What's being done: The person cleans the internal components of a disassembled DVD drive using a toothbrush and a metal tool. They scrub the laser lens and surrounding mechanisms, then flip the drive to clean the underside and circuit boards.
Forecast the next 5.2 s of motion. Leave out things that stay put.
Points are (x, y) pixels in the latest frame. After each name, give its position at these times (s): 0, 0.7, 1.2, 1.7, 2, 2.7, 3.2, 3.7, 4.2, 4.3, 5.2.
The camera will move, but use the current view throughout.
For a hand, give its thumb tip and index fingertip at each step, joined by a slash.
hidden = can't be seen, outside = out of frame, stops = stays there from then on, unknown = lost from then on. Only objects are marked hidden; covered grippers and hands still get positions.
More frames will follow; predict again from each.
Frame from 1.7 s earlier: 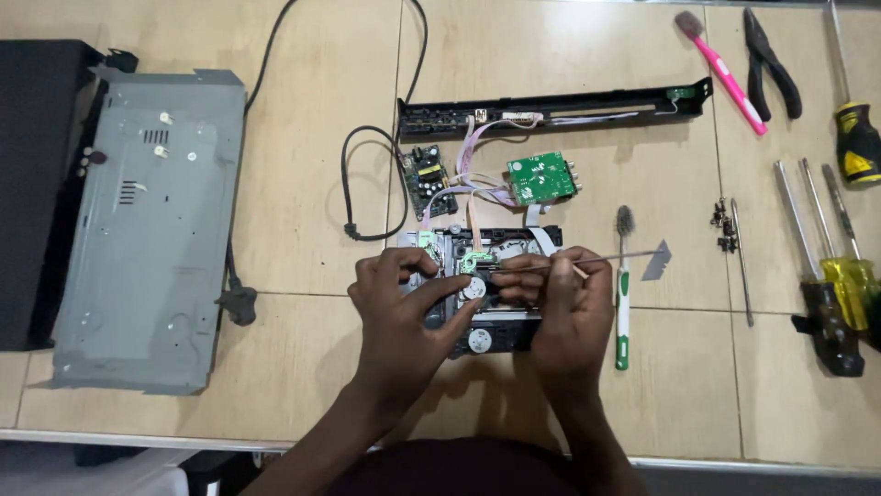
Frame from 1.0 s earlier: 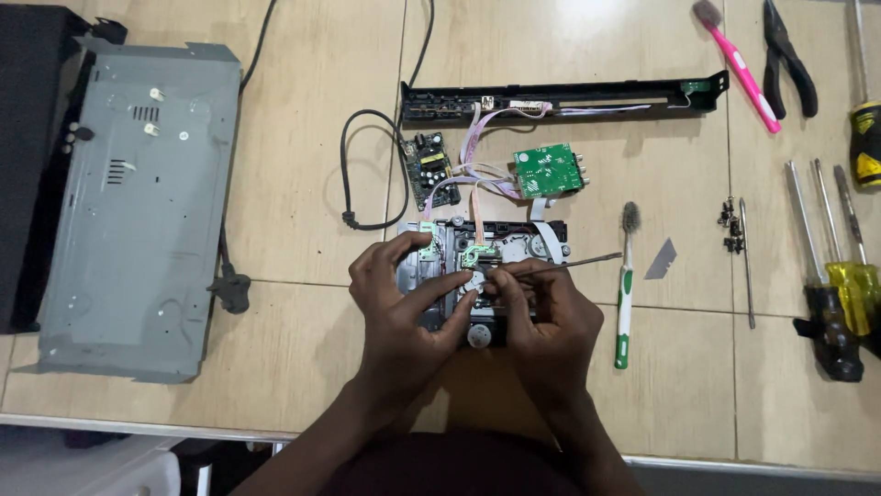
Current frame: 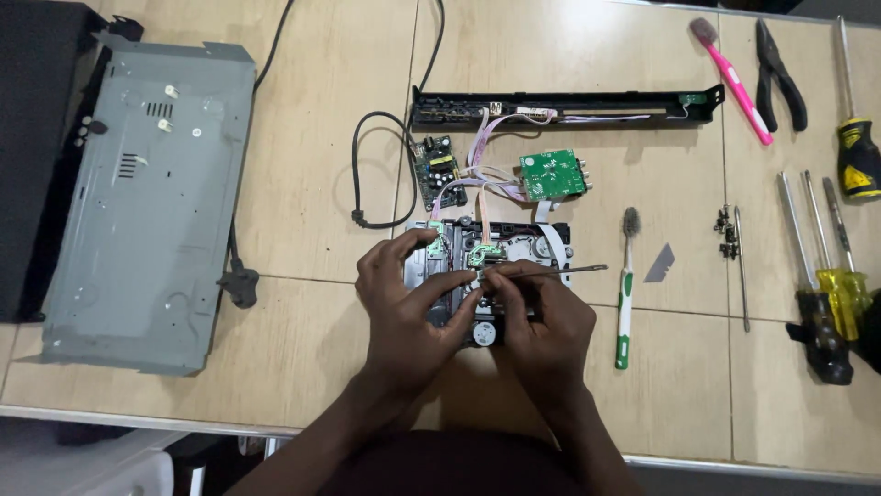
thin metal rod: (545, 273) (554, 274) (556, 277) (554, 294) (549, 299) (555, 278) (549, 281) (731, 345) (675, 397) (672, 388) (678, 353)
left hand: (479, 289)/(471, 272) (468, 290)/(471, 288) (466, 295)/(472, 293) (462, 293)/(472, 290) (465, 296)/(470, 292) (467, 293)/(474, 289) (468, 291)/(475, 289) (468, 291)/(488, 279) (498, 313)/(487, 316) (518, 328)/(508, 319) (535, 330)/(511, 339)
right hand: (501, 275)/(498, 273) (504, 265)/(508, 270) (499, 267)/(510, 275) (509, 285)/(503, 288) (495, 285)/(497, 290) (497, 268)/(504, 273) (496, 272)/(499, 279) (650, 297)/(644, 300) (583, 331)/(607, 340) (586, 324)/(605, 329) (597, 301)/(604, 306)

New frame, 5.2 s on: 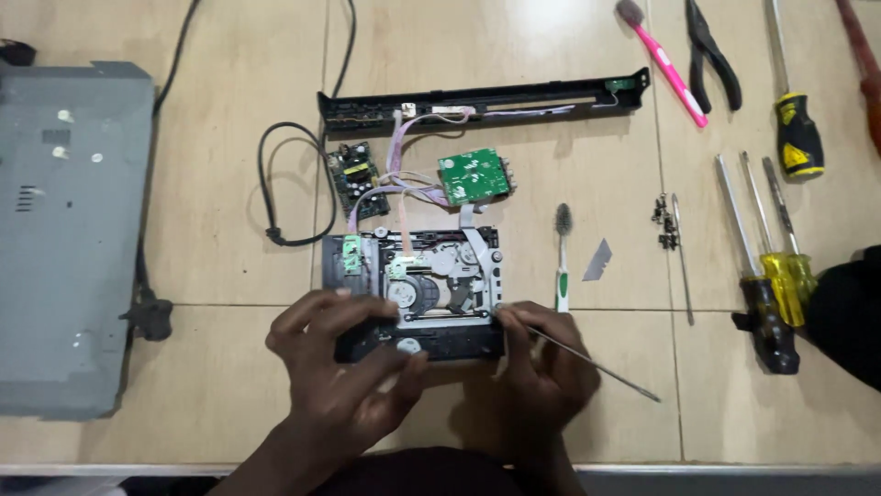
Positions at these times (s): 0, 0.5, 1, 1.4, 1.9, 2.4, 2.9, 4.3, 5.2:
thin metal rod: (592, 362) (540, 352) (549, 322) (555, 321) (556, 321) (549, 328) (551, 323) (533, 361) (532, 366)
left hand: (423, 353)/(407, 362) (466, 370)/(450, 310) (462, 352)/(445, 301) (468, 347)/(449, 289) (465, 337)/(452, 297) (460, 332)/(449, 304) (456, 334)/(451, 304) (463, 335)/(453, 291) (461, 334)/(456, 292)
right hand: (510, 310)/(516, 315) (473, 309)/(477, 312) (476, 293)/(480, 297) (486, 293)/(492, 297) (486, 291)/(490, 295) (482, 293)/(482, 297) (481, 295)/(481, 295) (476, 307)/(481, 307) (475, 308)/(484, 309)

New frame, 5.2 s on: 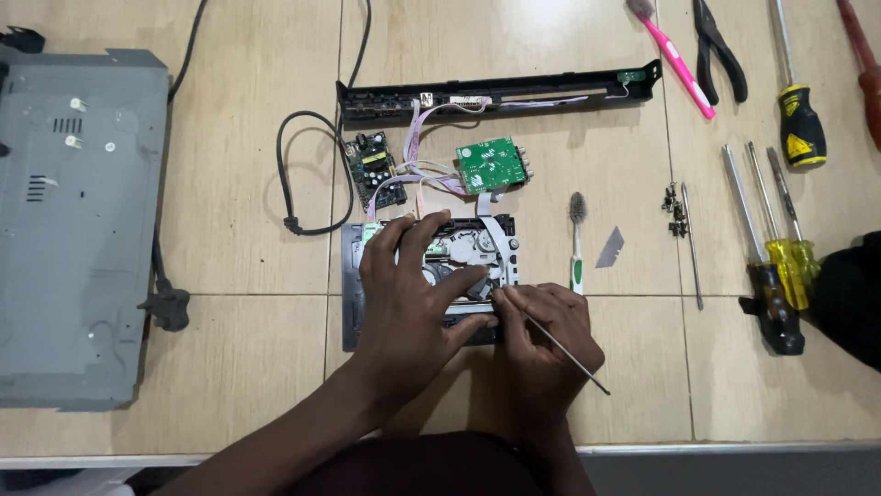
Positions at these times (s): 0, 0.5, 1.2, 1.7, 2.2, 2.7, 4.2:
thin metal rod: (559, 346) (595, 339) (602, 297) (613, 281) (601, 290) (578, 286) (657, 271)
left hand: (485, 318)/(482, 276) (491, 322)/(488, 275) (442, 386)/(383, 301) (438, 341)/(392, 288) (440, 341)/(396, 288) (439, 340)/(397, 285) (474, 383)/(476, 313)
right hand: (500, 291)/(510, 291) (529, 287)/(531, 289) (565, 281)/(532, 284) (563, 266)/(534, 273) (555, 269)/(529, 277) (543, 267)/(517, 279) (625, 286)/(640, 275)

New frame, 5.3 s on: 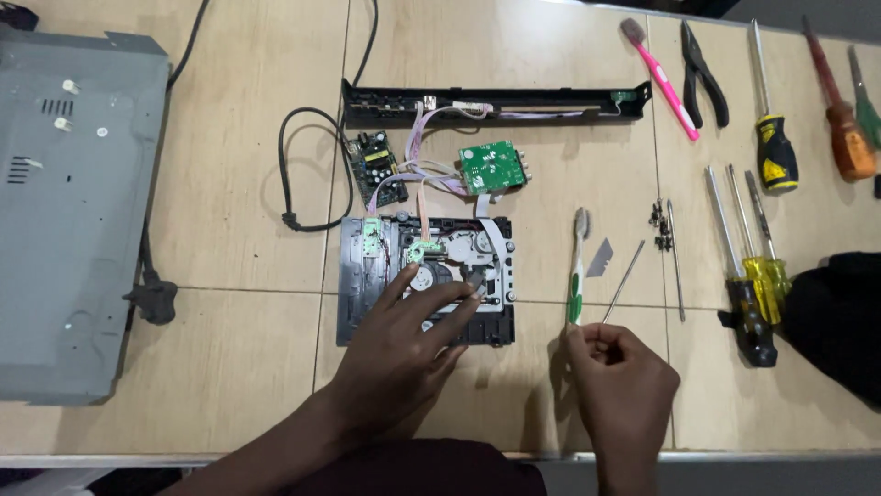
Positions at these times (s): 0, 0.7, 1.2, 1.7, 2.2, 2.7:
green and white toothbrush: (575, 285) (553, 329) (544, 332) (533, 336) (529, 343) (534, 346)
right hand: (573, 333)/(573, 342) (608, 350)/(587, 331) (575, 360)/(564, 339) (557, 371)/(552, 347) (558, 379)/(546, 358) (562, 382)/(553, 359)

